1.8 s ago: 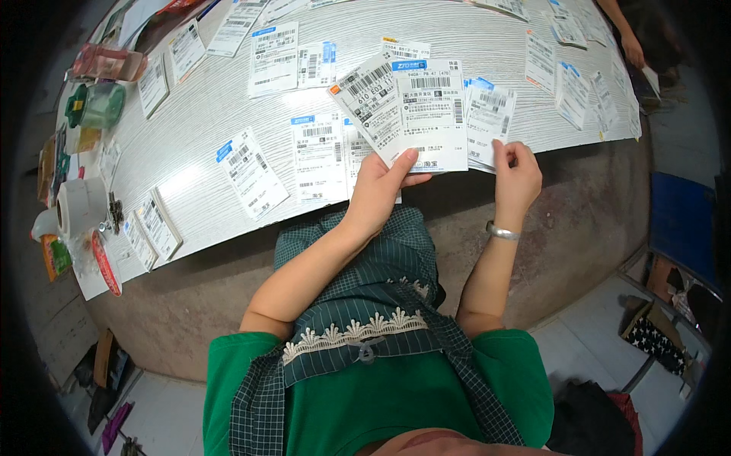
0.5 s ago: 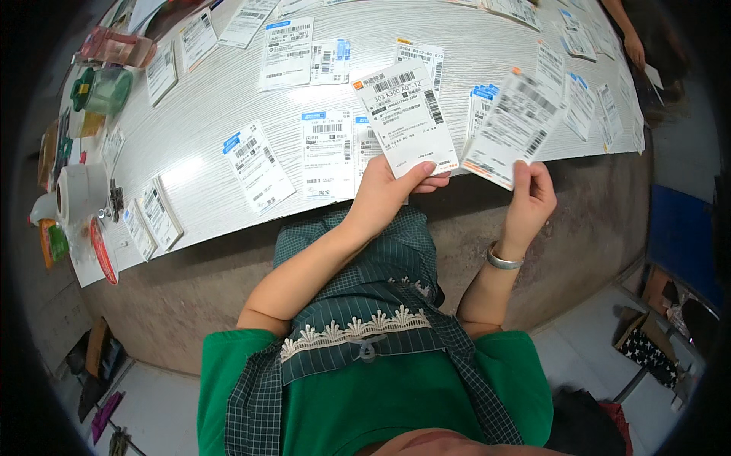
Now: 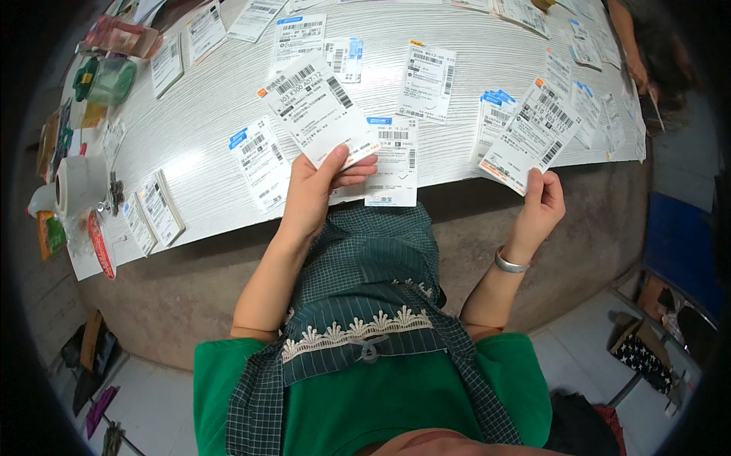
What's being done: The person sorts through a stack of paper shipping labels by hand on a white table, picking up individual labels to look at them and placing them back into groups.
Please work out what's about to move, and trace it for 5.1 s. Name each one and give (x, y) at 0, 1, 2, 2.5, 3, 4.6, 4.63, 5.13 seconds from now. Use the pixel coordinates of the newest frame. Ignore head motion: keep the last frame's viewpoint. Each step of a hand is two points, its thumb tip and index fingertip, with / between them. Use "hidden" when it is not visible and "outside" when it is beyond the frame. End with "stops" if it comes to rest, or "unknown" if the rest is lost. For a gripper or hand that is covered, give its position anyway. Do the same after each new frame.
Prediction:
orange-logo shipping label with large numbers: (529, 137) (505, 139) (433, 80) (426, 82) (426, 82) (429, 82) (431, 82) (434, 69)
orange-logo shipping label: (320, 112) (397, 169) stops
blue-header shipping label: (262, 164) (262, 164) (262, 164) (262, 164) (272, 160) (234, 117) (233, 117) (243, 117)
blue-header shipping label: (339, 155) (339, 155) (339, 155) (339, 155) (339, 155) (303, 129) (301, 131) (299, 135)
left hand: (340, 143)/(357, 144) (385, 210)/(406, 228) (382, 241)/(398, 257) (373, 249)/(387, 256) (319, 252)/(334, 252) (248, 149)/(254, 129) (247, 150)/(252, 131) (249, 153)/(259, 137)
right hand: (533, 170)/(530, 179) (511, 173)/(510, 183) (454, 102)/(466, 113) (397, 144)/(406, 148) (275, 134)/(264, 111) (421, 54)/(423, 45) (427, 56)/(430, 43) (452, 44)/(454, 46)

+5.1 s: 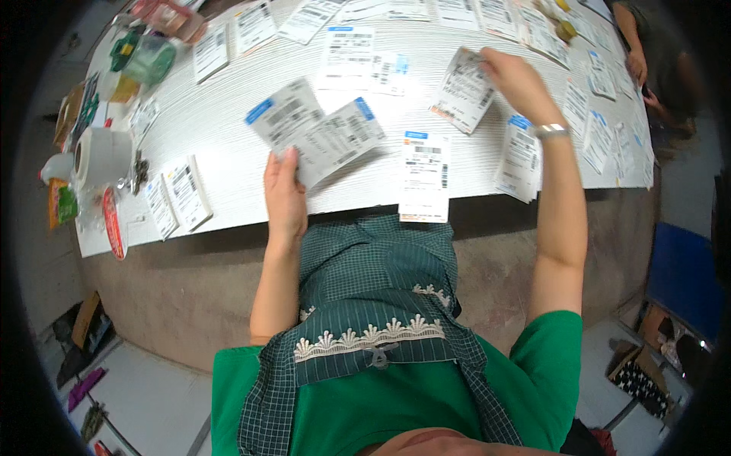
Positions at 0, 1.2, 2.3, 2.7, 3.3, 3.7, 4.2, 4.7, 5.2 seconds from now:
orange-logo shipping label with large numbers: (465, 90) (296, 142) (335, 114) (309, 133) (262, 143) (280, 123) (353, 55) (346, 64) (346, 64)
orange-logo shipping label: (425, 180) (354, 168) (344, 146) (348, 117) (354, 79) (359, 79) hidden hidden hidden
blue-header shipping label: (424, 136) (400, 139) (369, 130) (358, 127) (315, 156) (332, 137) (390, 78) stops
left hand: (289, 151)/(298, 137) (295, 161)/(306, 146) (320, 150)/(330, 137) (289, 159)/(316, 147) (261, 163)/(269, 158) (278, 144)/(283, 134) (339, 82)/(332, 83) (320, 117)/(311, 100) (381, 181)/(384, 164)
right hand: (481, 68)/(482, 70) (392, 155)/(394, 153) (365, 137)/(369, 123) (346, 162)/(337, 149) (374, 63)/(376, 63) (401, 84)/(402, 69) (366, 133)/(366, 101) (366, 135)/(367, 102) (495, 211)/(498, 211)

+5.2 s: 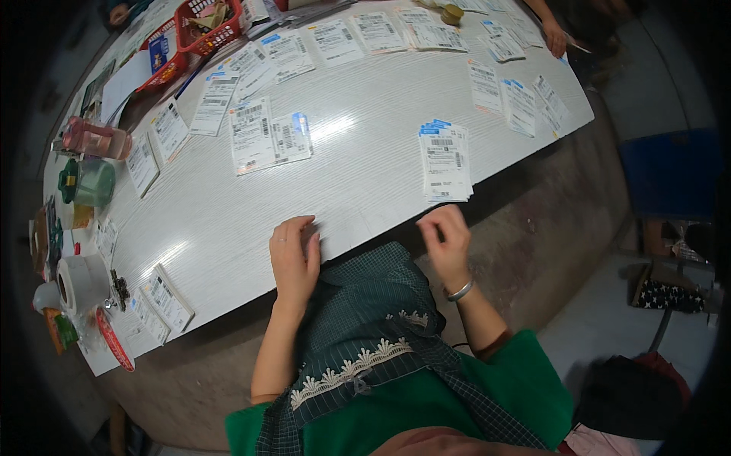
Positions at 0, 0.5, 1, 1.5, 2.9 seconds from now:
stack of blue-header shipping labels: (445, 163) (443, 163) (435, 178) (406, 204) (150, 313)
left hand: (314, 236)/(311, 221) (425, 190)/(421, 154) (412, 182)/(411, 161) (393, 204)/(398, 189) (142, 328)/(127, 322)
right hand: (425, 222)/(427, 222) (468, 187)/(461, 192) (436, 195)/(442, 186) (438, 180)/(434, 165) (306, 241)/(295, 219)

